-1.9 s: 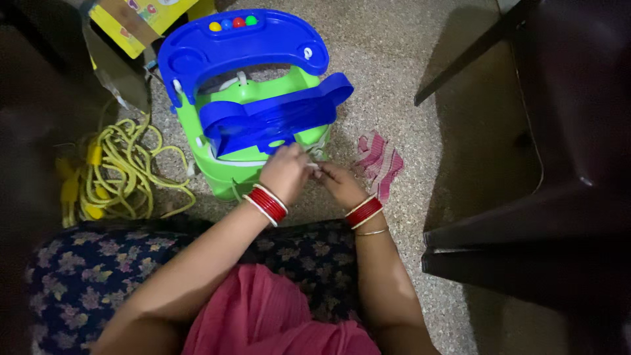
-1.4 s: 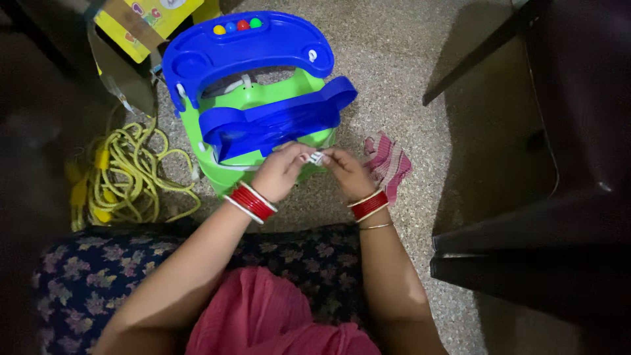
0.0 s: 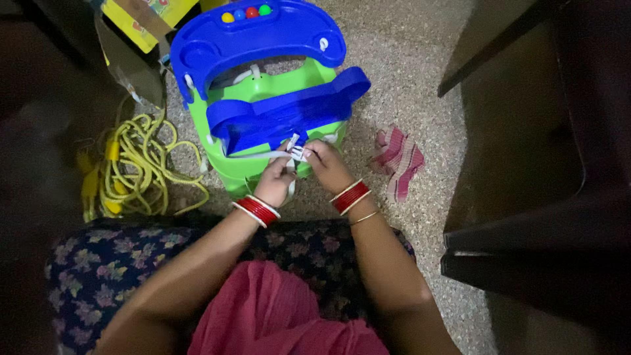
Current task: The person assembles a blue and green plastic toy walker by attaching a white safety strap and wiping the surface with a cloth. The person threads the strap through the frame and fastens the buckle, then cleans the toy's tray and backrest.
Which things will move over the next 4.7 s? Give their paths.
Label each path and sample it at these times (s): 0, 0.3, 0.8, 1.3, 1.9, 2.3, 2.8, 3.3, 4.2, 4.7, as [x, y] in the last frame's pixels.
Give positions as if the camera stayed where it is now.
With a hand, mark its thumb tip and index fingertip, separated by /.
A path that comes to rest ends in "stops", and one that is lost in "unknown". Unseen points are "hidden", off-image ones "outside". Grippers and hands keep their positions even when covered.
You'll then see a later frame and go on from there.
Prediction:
blue and green plastic toy walker: [268, 94] [268, 94] [268, 94] [268, 94] [268, 94] [268, 94] [268, 94] [268, 94] [286, 87] [286, 83]
white strap with white buckle: [295, 152] [294, 151] [326, 134] [330, 137] [321, 146] [322, 153] [320, 159] [355, 123] stops
left hand: [294, 176]/[300, 156] [280, 149]/[289, 148] [298, 152]/[297, 128] [316, 141]/[322, 129] [301, 147]/[305, 143] [305, 153]/[307, 150] [298, 142]/[300, 124] [237, 165]/[238, 161] [279, 169]/[267, 146] [301, 163]/[293, 141]
right hand: [305, 153]/[306, 154] [300, 154]/[301, 156] [336, 135]/[331, 132] [334, 140]/[328, 140] [332, 145]/[326, 143] [324, 151]/[319, 148] [338, 141]/[330, 144] [332, 163]/[329, 159] [400, 128]/[395, 126] [366, 132]/[365, 134]

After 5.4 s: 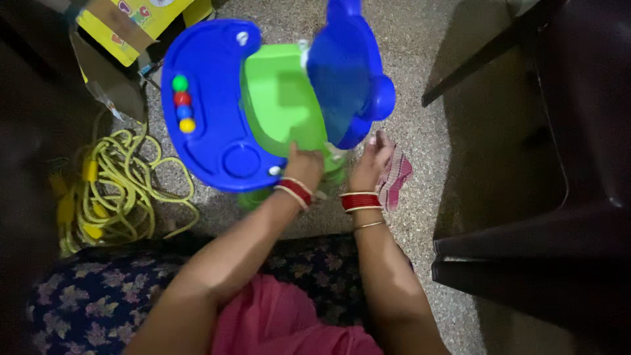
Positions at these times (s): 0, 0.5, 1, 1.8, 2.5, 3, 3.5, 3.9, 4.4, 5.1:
blue and green plastic toy walker: [276, 104] [265, 111] [288, 111] [285, 125] [274, 127] [284, 115] [292, 104] [277, 101] [273, 81] [288, 84]
yellow rope bundle with hooks: [118, 187] [118, 187] [118, 187] [118, 187] [118, 187] [118, 187] [118, 187] [118, 187] [118, 187] [137, 180]
white strap with black buckle: hidden hidden hidden hidden hidden hidden [193, 153] [209, 150] [213, 150] [251, 177]
left hand: [314, 159]/[310, 156] [166, 146]/[117, 131] [251, 219]/[254, 223] [158, 137]/[170, 141] [191, 144]/[188, 154] [189, 133]/[191, 128] [148, 156]/[141, 155] [200, 155]/[199, 136] [207, 157]/[202, 154] [153, 148]/[149, 133]
right hand: [371, 141]/[379, 132] [314, 160]/[331, 149] [366, 144]/[372, 141] [353, 156]/[362, 134] [329, 164]/[361, 139] [326, 158]/[342, 137] [333, 151]/[354, 138] [275, 210]/[278, 164] [287, 173]/[288, 131] [275, 183]/[285, 142]

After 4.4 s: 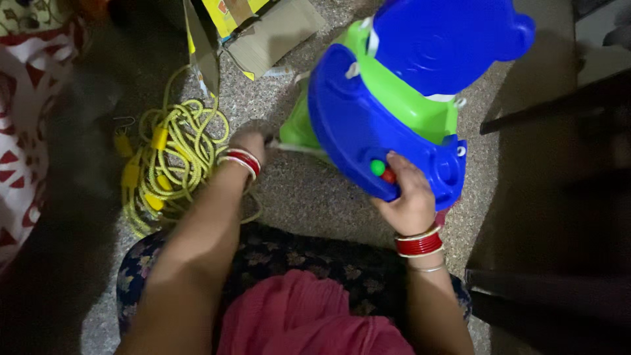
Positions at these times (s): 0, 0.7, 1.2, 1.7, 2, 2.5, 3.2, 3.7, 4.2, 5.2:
blue and green plastic toy walker: [399, 106] [404, 109] [402, 106] [412, 122] [432, 133] [432, 133] [395, 102] [408, 104] [422, 105] [410, 105]
yellow rope bundle with hooks: [177, 158] [201, 161] [209, 151] [241, 173] [318, 233] [274, 162] [231, 167] [216, 163] stops
white strap with black buckle: [281, 145] [311, 179] [311, 179] [311, 179] [311, 179] [311, 179] [311, 179] [316, 180] [312, 160] [315, 193]
left hand: [275, 151]/[268, 146] [222, 131]/[220, 114] [211, 135]/[205, 129] [247, 141]/[246, 119] [351, 233]/[360, 202] [269, 160]/[270, 150] [222, 128]/[204, 118] [312, 189]/[304, 158] [309, 160]/[306, 156] [308, 182]/[310, 176]
right hand: [374, 194]/[391, 156] [350, 196]/[372, 160] [352, 191]/[375, 166] [354, 189]/[377, 165] [322, 195]/[350, 155] [333, 187]/[329, 170] [455, 170]/[440, 158] [467, 175]/[457, 161] [501, 186]/[487, 164] [450, 182]/[446, 162]

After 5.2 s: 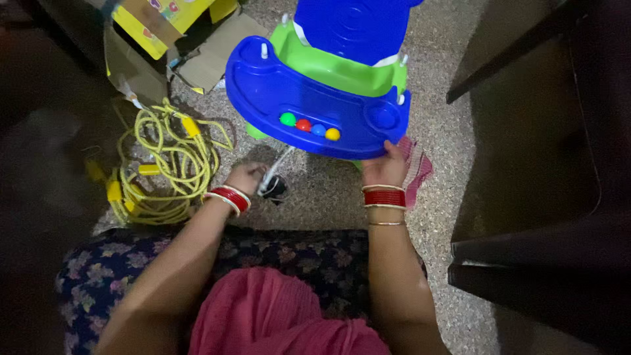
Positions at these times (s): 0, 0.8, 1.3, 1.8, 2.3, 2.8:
white strap with black buckle: [272, 180] [277, 173] [270, 179] [279, 182] [285, 176] [291, 184]
left hand: [262, 171]/[266, 165] [270, 181]/[274, 176] [252, 191]/[258, 182] [277, 201]/[284, 188] [281, 171]/[287, 174] [282, 178]/[288, 171]
right hand: [388, 140]/[383, 123] [381, 129]/[419, 119] [290, 194]/[285, 169] [270, 194]/[268, 181] [276, 188]/[277, 175] [292, 193]/[288, 184]

